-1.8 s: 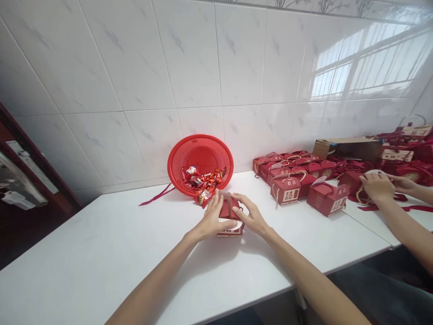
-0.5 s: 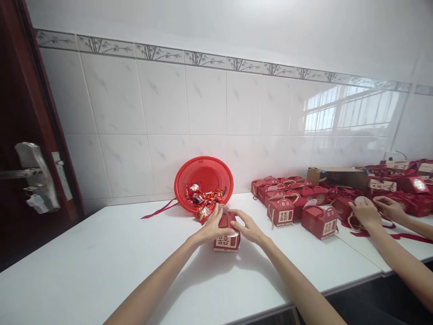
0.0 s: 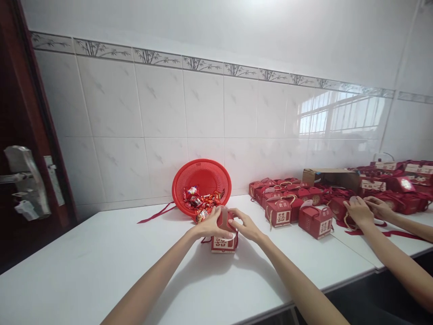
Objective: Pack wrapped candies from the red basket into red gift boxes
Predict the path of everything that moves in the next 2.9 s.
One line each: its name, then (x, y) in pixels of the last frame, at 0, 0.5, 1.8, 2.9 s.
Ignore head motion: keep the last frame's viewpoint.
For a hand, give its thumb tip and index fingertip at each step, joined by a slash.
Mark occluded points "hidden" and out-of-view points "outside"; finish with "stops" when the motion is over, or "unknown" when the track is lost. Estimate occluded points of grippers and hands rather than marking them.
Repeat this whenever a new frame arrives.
red gift box with printed label: (224, 234) (224, 234) (226, 236) (298, 224)
left hand: (232, 237)/(222, 206) (228, 219)/(226, 210) (222, 225)/(221, 225) (305, 196)/(299, 191)
right hand: (229, 220)/(225, 213) (230, 217)/(224, 211) (236, 222)/(233, 225) (293, 199)/(290, 199)

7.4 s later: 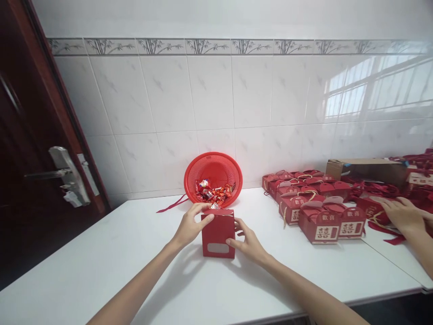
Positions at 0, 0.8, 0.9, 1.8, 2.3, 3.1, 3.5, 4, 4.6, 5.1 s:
tall red gift box with window: (218, 234) (210, 245) stops
large gold and red striped candy: (213, 209) (213, 209) (213, 209) (214, 208) (213, 210) (216, 180) (219, 193) (219, 193) (220, 193) (215, 184)
small red and white candy: (225, 213) (225, 213) (225, 213) (225, 213) (225, 210) (226, 206) (220, 204) hidden hidden hidden
left hand: (214, 215)/(212, 206) (199, 209)/(206, 215) (194, 216)/(195, 217) (217, 214)/(220, 205) (215, 215)/(216, 203) (211, 182)/(211, 183) (206, 217)/(208, 219) (207, 220)/(210, 222) (214, 201)/(219, 193) (211, 189)/(213, 184)
right hand: (228, 240)/(228, 221) (227, 257)/(219, 235) (234, 235)/(223, 234) (225, 219)/(225, 205) (224, 221)/(222, 208) (224, 215)/(230, 215) (218, 210)/(223, 210) (231, 211)/(228, 209) (234, 226)/(230, 224) (234, 226)/(229, 224)

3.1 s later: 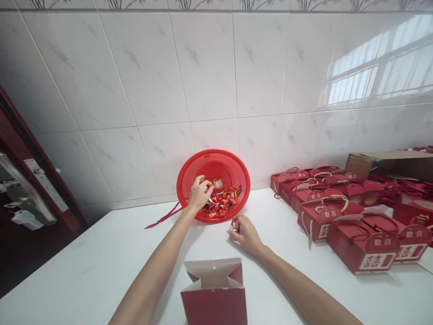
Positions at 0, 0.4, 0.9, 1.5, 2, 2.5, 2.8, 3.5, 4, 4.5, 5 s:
large gold and red striped candy: (217, 184) (222, 200) (222, 200) (223, 200) (216, 191) (208, 199) stops
dark red wrapped candy: hidden hidden hidden hidden hidden hidden (201, 236) (200, 237) (201, 189) hidden hidden
left hand: (211, 188)/(211, 188) (207, 234)/(211, 236) (208, 237)/(213, 238) (217, 210)/(222, 200) (211, 195)/(213, 189) (218, 214)/(223, 215) (219, 215)/(223, 213) (200, 245)/(205, 238) (204, 193)/(207, 188) (210, 219)/(217, 215) (214, 220)/(216, 214)
right hand: (230, 230)/(238, 229) (222, 223)/(229, 223) (239, 224)/(235, 222) (245, 245)/(238, 242) (244, 245)/(237, 243) (245, 245)/(238, 244) (245, 245)/(239, 244) (245, 245)/(239, 244) (245, 245)/(239, 243) (245, 245)/(239, 244) (244, 233)/(241, 230)

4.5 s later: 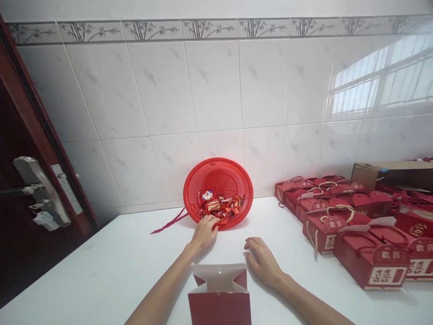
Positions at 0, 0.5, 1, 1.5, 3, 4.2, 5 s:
orange-red wrapped candy: hidden hidden (233, 234) (238, 237) (239, 236) (227, 244) (232, 242)
orange-red wrapped candy: hidden hidden hidden (224, 227) (223, 241) stops
left hand: (215, 226)/(222, 222) (219, 227)/(220, 221) (237, 236)/(240, 233) (229, 230)/(231, 227) (224, 238)/(224, 228) (227, 242)/(223, 232) (223, 235)/(223, 232)
right hand: (250, 253)/(244, 252) (249, 242)/(246, 238) (234, 236)/(234, 233) (238, 229)/(241, 235) (237, 240)/(237, 237) (224, 240)/(226, 231) (229, 231)/(235, 239)

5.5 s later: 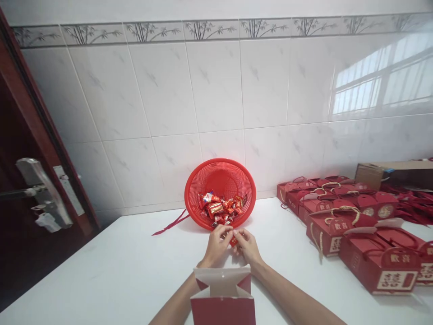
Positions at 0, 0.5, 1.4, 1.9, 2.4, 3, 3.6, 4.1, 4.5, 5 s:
orange-red wrapped candy: (234, 242) (234, 242) (236, 241) (237, 238) (237, 238) (251, 246) (249, 250) (250, 243) (246, 239) (245, 236)
orange-red wrapped candy: (227, 235) (230, 237) hidden hidden hidden (248, 230) (243, 235) hidden hidden hidden
dark foil wrapped candy: hidden hidden (220, 226) (225, 225) (228, 231) (222, 235) (231, 223) (238, 235) (237, 234) (239, 230)
left hand: (232, 231)/(234, 231) (232, 236)/(233, 236) (221, 227)/(226, 221) (228, 226)/(231, 219) (233, 229)/(235, 222) (226, 238)/(226, 237) (237, 218)/(237, 215) (246, 235)/(246, 231) (245, 236)/(244, 227) (234, 226)/(237, 219)
right hand: (233, 230)/(234, 236) (233, 232)/(235, 234) (232, 236)/(234, 238) (236, 229)/(237, 231) (236, 230)/(240, 230) (247, 226)/(247, 225) (242, 230)/(240, 229) (253, 221)/(249, 221) (250, 224)/(248, 221) (240, 226)/(242, 227)

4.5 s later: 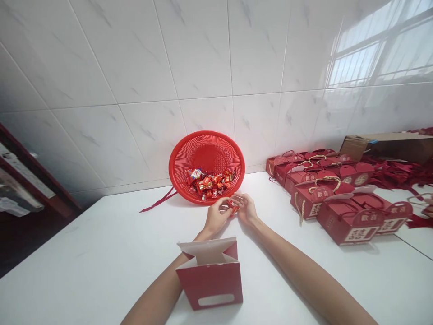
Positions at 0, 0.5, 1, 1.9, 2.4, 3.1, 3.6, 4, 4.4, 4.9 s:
orange-red wrapped candy: (234, 210) (233, 208) (236, 206) (236, 208) (237, 208) (242, 204) (233, 208) (233, 211) (234, 209) (236, 206)
orange-red wrapped candy: hidden hidden (231, 200) (225, 206) (226, 205) (223, 213) (220, 218) stops
small shiny red candy: hidden hidden hidden (208, 182) (205, 182) (227, 202) (224, 203) (224, 209) (227, 205) (224, 202)
left hand: (233, 208)/(232, 200) (222, 200)/(225, 193) (213, 198)/(212, 189) (210, 181)/(213, 180) (209, 182)/(211, 181) (229, 208)/(232, 209) (220, 198)/(224, 200) (223, 201)/(226, 200) stops
right hand: (238, 197)/(236, 195) (228, 199)/(229, 200) (233, 197)/(230, 198) (232, 200)/(229, 198) (232, 199)/(230, 198) (238, 194)/(237, 194) (229, 199)/(228, 198) (225, 203)/(224, 200) (228, 198)/(231, 197) (230, 197)/(228, 200)

